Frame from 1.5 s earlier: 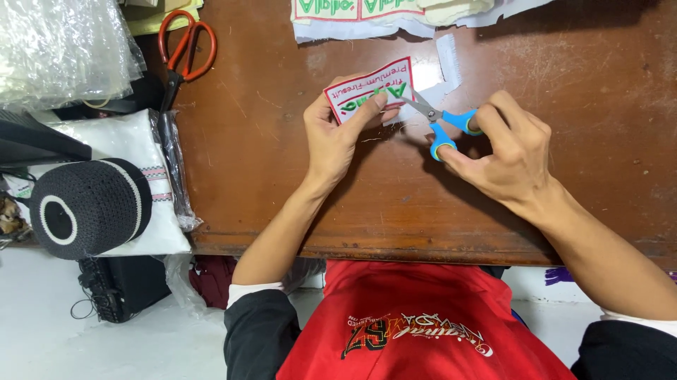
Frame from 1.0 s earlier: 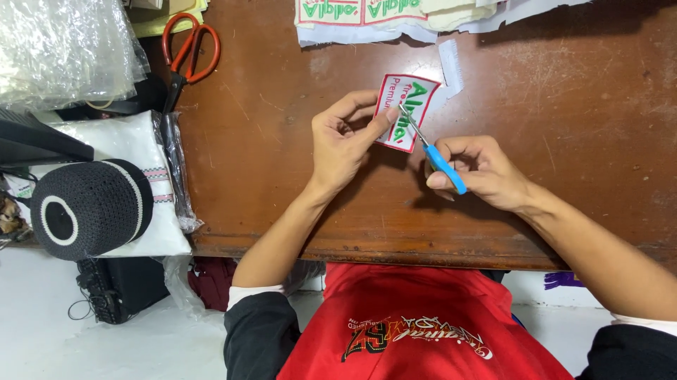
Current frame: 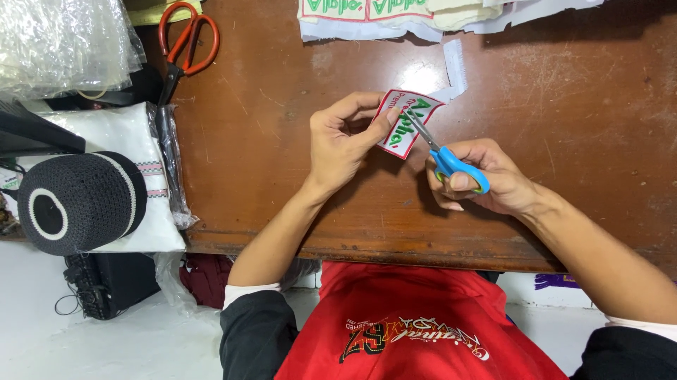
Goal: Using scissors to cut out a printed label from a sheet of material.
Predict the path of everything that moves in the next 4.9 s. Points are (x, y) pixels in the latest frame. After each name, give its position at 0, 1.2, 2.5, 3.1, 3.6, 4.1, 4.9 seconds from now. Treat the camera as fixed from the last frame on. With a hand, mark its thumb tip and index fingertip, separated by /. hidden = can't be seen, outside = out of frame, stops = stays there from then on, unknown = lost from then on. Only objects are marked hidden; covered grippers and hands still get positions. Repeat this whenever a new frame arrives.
blue-handled scissors: (440, 154) (440, 156) (447, 152) (443, 153) (440, 152) (441, 151) (443, 126)
red-bordered Alpha label: (405, 122) (405, 122) (403, 110) (404, 108) (402, 107) (405, 113) (404, 102)
left hand: (399, 111)/(399, 98) (394, 116)/(394, 110) (401, 119)/(395, 87) (399, 118)/(401, 95) (396, 116)/(401, 97) (400, 121)/(397, 90) (392, 109)/(389, 88)
right hand: (450, 183)/(450, 188) (445, 187)/(453, 189) (451, 183)/(464, 188) (443, 184)/(463, 189) (438, 184)/(459, 186) (437, 182)/(455, 180) (458, 142)/(481, 137)

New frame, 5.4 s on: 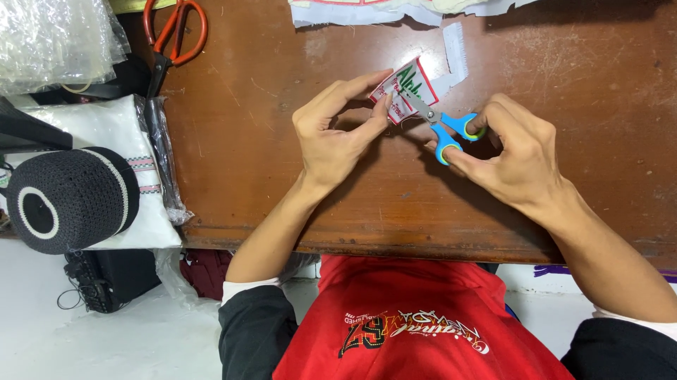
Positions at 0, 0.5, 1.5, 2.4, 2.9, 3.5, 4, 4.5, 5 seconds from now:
blue-handled scissors: (436, 119) (434, 122) (487, 96) (485, 98) (433, 145) (436, 146) (437, 144) stops
red-bordered Alpha label: (403, 92) (406, 95) (435, 110) (434, 109) (409, 71) (414, 87) stops
left hand: (387, 97)/(384, 73) (390, 101)/(390, 84) (413, 119)/(411, 103) (409, 111)/(410, 108) (387, 99)/(378, 80) (391, 109)/(387, 90) stops
right hand: (442, 138)/(476, 137) (444, 140)/(477, 141) (463, 123)/(510, 122) (460, 122)/(511, 114) (440, 184)/(450, 184) (450, 182)/(448, 189) (447, 179)/(448, 186) stops

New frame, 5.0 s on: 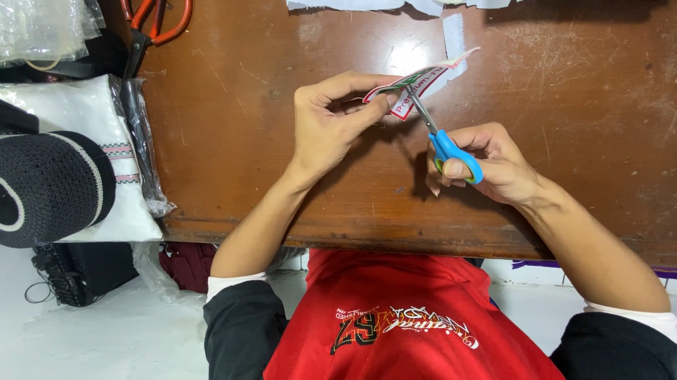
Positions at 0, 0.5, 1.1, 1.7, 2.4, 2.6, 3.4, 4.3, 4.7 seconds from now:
red-bordered Alpha label: (419, 82) (418, 85) (418, 81) (416, 75) (418, 65) stops
right hand: (447, 171)/(450, 179) (444, 173)/(452, 180) (433, 176)/(451, 178) (423, 174)/(449, 171) (424, 171)/(444, 165) (423, 172)/(443, 164) (430, 171)/(448, 168) (424, 172)/(444, 165) (423, 172)/(443, 164)

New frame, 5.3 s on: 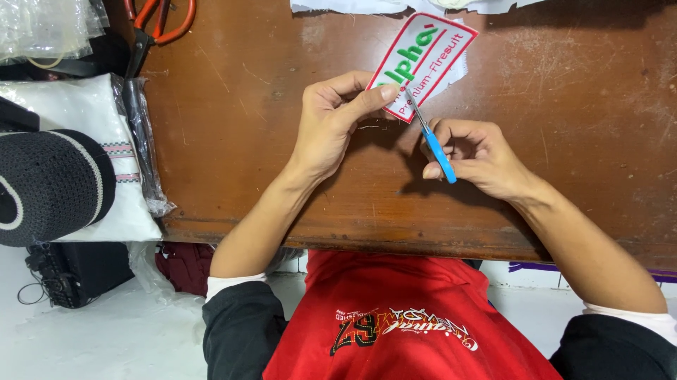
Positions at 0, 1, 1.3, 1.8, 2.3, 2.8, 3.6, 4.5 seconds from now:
blue-handled scissors: (429, 135) (434, 140) (433, 140) (433, 138) (461, 131) (488, 82) (477, 86) (484, 80)
red-bordered Alpha label: (421, 65) (419, 70) (422, 70) (417, 68) (417, 64) (449, 90) (447, 98) (445, 79)
left hand: (393, 91)/(396, 93) (395, 94)/(394, 92) (395, 94)/(397, 92) (393, 92)/(393, 90) (394, 87)/(395, 84) (433, 107)/(413, 70) (434, 117)/(440, 114) (426, 117)/(429, 85)
right hand: (424, 173)/(446, 164) (431, 175)/(438, 170) (431, 179)/(438, 171) (429, 173)/(449, 170) (437, 157)/(457, 156) (452, 108)/(485, 120) (455, 113)/(482, 124) (456, 112)/(494, 116)

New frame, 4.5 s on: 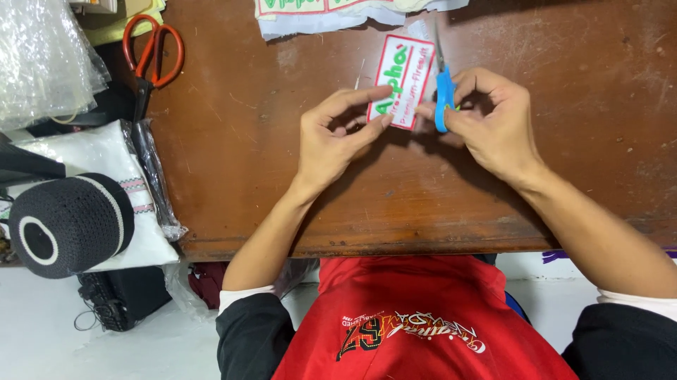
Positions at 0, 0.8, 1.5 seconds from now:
blue-handled scissors: (443, 77) (414, 110) (414, 108)
red-bordered Alpha label: (402, 82) (368, 74) (367, 74)
left hand: (388, 121)/(385, 91) (360, 109)/(359, 79) (358, 109)/(357, 78)
right hand: (422, 111)/(458, 110) (429, 129)/(455, 117) (430, 122)/(454, 117)

